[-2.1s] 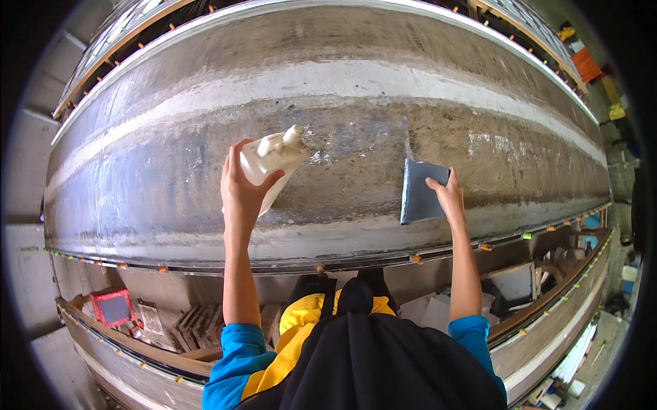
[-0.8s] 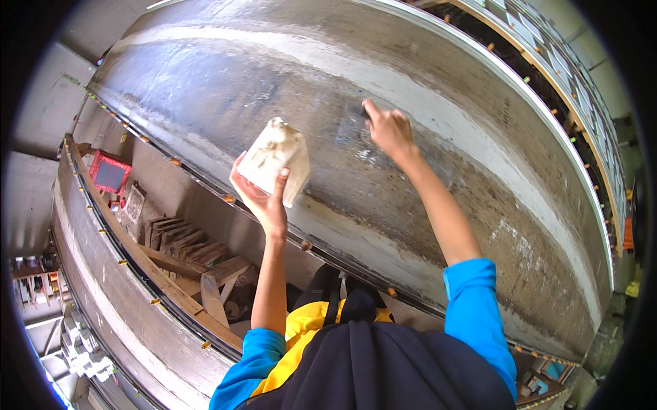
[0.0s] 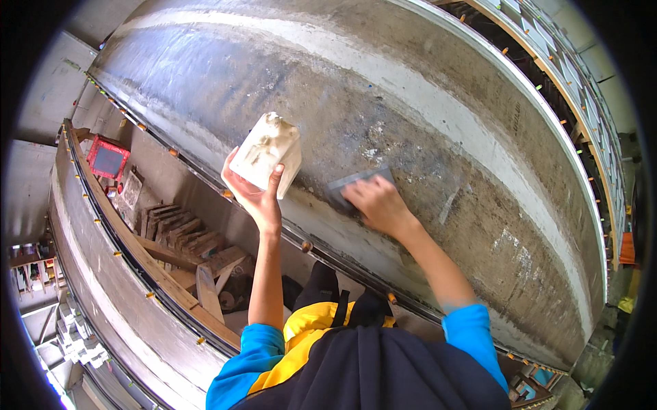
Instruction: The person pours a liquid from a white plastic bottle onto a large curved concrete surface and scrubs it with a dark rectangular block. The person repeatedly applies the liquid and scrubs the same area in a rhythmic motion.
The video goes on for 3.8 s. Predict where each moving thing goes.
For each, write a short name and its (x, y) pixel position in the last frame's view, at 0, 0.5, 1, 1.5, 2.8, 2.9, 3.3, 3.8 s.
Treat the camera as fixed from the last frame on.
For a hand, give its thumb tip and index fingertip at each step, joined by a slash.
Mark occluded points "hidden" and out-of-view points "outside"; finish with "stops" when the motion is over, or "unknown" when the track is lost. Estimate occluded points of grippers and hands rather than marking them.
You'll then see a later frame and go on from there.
white plastic bottle: (268, 155) (343, 227) (409, 234) (399, 215) (449, 156) (455, 150) (467, 182) (417, 129)
dark rectangular scraper block: (355, 191) (417, 249) (450, 208) (516, 253) (533, 287) (532, 285) (519, 262) (473, 174)
left hand: (286, 164)/(235, 151) (365, 234)/(304, 219) (419, 246)/(395, 227) (417, 239)/(439, 235) (463, 171)/(486, 164) (469, 175)/(493, 163) (482, 211)/(505, 191) (421, 143)/(410, 100)
right hand: (365, 196)/(351, 191) (427, 246)/(416, 245) (464, 215)/(457, 208) (517, 259)/(523, 252) (531, 295)/(535, 291) (530, 294)/(535, 291) (517, 268)/(527, 266) (469, 180)/(480, 176)

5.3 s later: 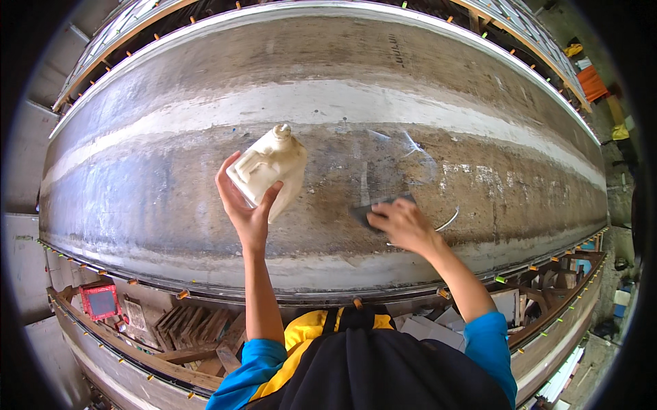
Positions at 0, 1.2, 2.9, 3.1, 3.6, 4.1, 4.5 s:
white plastic bottle: (269, 170) (319, 203) (331, 163) (310, 167) (282, 178) (288, 187) (293, 185)
dark rectangular scraper block: (378, 213) (397, 151) (454, 207) (423, 194) (377, 201) (421, 195) (393, 212)
left hand: (283, 182)/(233, 155) (328, 208)/(269, 195) (335, 175)/(298, 136) (314, 182)/(283, 137) (287, 193)/(257, 147) (293, 201)/(260, 156) (302, 201)/(263, 160)
right hand: (385, 208)/(366, 207) (400, 140)/(412, 118) (453, 197)/(462, 195) (424, 201)/(430, 199) (382, 222)/(385, 214) (423, 210)/(422, 200) (400, 224)/(393, 212)

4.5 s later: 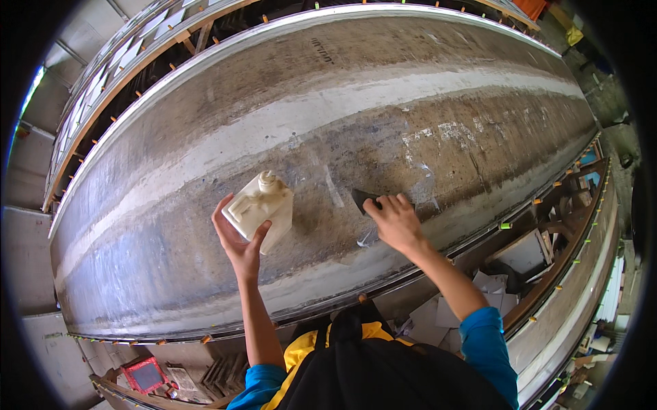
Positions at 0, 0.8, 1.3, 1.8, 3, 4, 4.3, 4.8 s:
white plastic bottle: (260, 210) (261, 206) (245, 233) (275, 210) (206, 237) (214, 227) (237, 221) (295, 222)
dark rectangular scraper block: (370, 202) (357, 244) (371, 191) (388, 184) (315, 268) (312, 235) (425, 168) (373, 136)
left hand: (270, 221)/(227, 197) (273, 215)/(224, 197) (254, 239)/(210, 225) (286, 219)/(237, 198) (215, 245)/(174, 231) (221, 235)/(183, 213) (249, 232)/(205, 208) (312, 230)/(252, 217)
right hand: (382, 211)/(369, 202) (359, 251)/(351, 226) (388, 189)/(378, 189) (404, 194)/(392, 185) (327, 264)/(315, 267) (309, 236)/(315, 205) (424, 156)/(441, 137) (372, 137)/(369, 131)

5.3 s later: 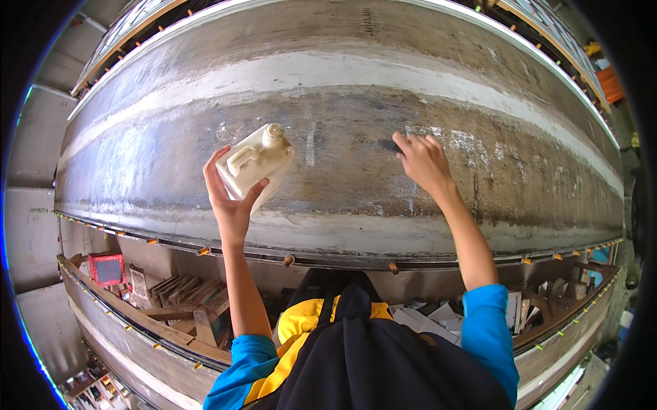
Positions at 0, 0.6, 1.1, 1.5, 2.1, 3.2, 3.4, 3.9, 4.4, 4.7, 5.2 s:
white plastic bottle: (256, 165) (286, 139) (272, 140) (258, 149) (236, 143) (357, 140) (377, 116) (436, 86) (463, 118) (431, 167) (394, 104)
dark rectangular scraper block: (394, 147) (360, 214) (339, 208) (415, 183) (382, 141) (496, 197) (518, 211) (524, 220) (528, 224) (517, 209) (507, 143)
left hand: (269, 180)/(224, 149) (296, 158)/(256, 117) (284, 157)/(248, 118) (267, 161)/(235, 129) (249, 158)/(213, 129) (391, 153)/(414, 125) (405, 123)/(430, 106) (452, 104)/(472, 97) (477, 136)/(498, 130) (449, 184)/(472, 173) (417, 114)/(413, 71)
right hand: (404, 152)/(396, 150) (368, 222)/(354, 219) (354, 213)/(341, 207) (414, 193)/(430, 178) (379, 126)/(403, 114) (508, 189)/(521, 186) (529, 206)/(537, 204) (534, 218)/(539, 219) (538, 224)/(544, 226) (526, 206)/(534, 207) (507, 137)/(525, 122)

